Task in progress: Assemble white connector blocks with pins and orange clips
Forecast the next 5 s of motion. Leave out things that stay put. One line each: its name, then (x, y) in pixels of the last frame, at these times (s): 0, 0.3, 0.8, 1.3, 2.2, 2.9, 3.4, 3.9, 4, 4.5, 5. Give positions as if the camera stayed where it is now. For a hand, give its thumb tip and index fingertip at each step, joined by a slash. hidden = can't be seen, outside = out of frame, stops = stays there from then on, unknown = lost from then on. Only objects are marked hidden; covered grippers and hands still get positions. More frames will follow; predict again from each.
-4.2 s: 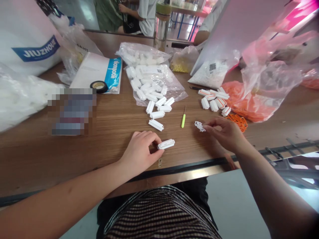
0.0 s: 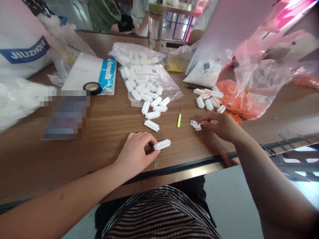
right hand: (203, 123)/(200, 123) (203, 123)/(201, 124) (188, 136)/(189, 138) (172, 142)/(172, 146) (196, 123)/(193, 124) (205, 118)/(205, 120) (206, 120)/(205, 119) (210, 114)/(215, 122) (210, 115)/(214, 121) (211, 119)/(207, 119) (208, 119)/(209, 120)

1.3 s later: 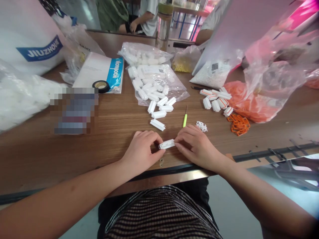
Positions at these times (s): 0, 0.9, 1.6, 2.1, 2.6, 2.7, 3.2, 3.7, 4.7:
tiny white pin: hidden hidden hidden (210, 121) (215, 119) (215, 120) (213, 121) (214, 121) (177, 142)
right hand: (178, 142)/(177, 146) (202, 124)/(199, 125) (211, 120)/(211, 121) (213, 121)/(211, 121) (216, 116)/(221, 124) (217, 117)/(220, 123) (217, 121)/(214, 121) (215, 120)/(215, 121) (181, 141)/(181, 144)

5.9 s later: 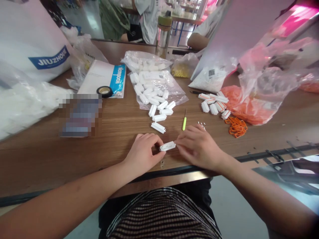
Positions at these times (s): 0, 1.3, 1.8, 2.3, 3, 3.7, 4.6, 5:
green-handled pick tool: (184, 121) (196, 117) (191, 126) (185, 130) (185, 131) (187, 132) (184, 134) (182, 139)
right hand: (181, 143)/(178, 144) (188, 116)/(186, 125) (181, 125)/(177, 133) (176, 130)/(174, 139) (175, 132)/(173, 140) (178, 131)/(176, 141) (175, 135)/(174, 145) (173, 140)/(173, 149)

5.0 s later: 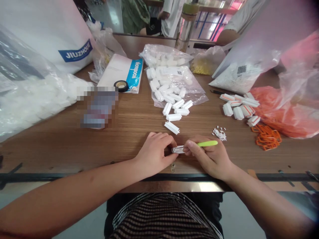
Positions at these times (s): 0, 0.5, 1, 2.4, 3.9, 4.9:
green-handled pick tool: (199, 145) (204, 141) (203, 141) (204, 141) (204, 139) (207, 141)
right hand: (189, 144)/(188, 154) (192, 140)/(188, 149) (191, 141)/(188, 151) (192, 141)/(189, 151) (194, 138)/(189, 148) (196, 139)/(190, 147)

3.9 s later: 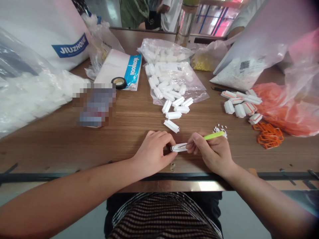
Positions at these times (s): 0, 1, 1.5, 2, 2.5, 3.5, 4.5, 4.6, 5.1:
green-handled pick tool: (205, 138) (208, 140) (206, 139) (198, 156) (208, 138) (210, 139) (215, 139) (212, 138) (209, 137)
right hand: (194, 137)/(189, 147) (196, 138)/(190, 147) (194, 137)/(189, 148) (188, 153)/(189, 161) (197, 137)/(191, 148) (198, 137)/(192, 148) (202, 137)/(196, 147) (200, 136)/(195, 147) (198, 135)/(193, 147)

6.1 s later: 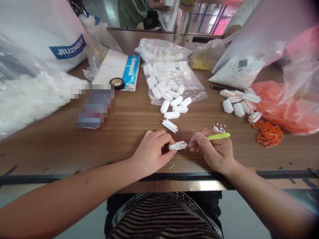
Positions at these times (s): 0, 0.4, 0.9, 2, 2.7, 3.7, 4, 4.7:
green-handled pick tool: (208, 138) (200, 143) (208, 139) (199, 148) (208, 140) (211, 138) (210, 136) (212, 137)
right hand: (196, 135)/(191, 146) (190, 141)/(191, 151) (197, 137)/(192, 147) (189, 145)/(191, 155) (197, 137)/(191, 146) (199, 134)/(193, 145) (199, 133)/(193, 144) (200, 135)/(195, 146)

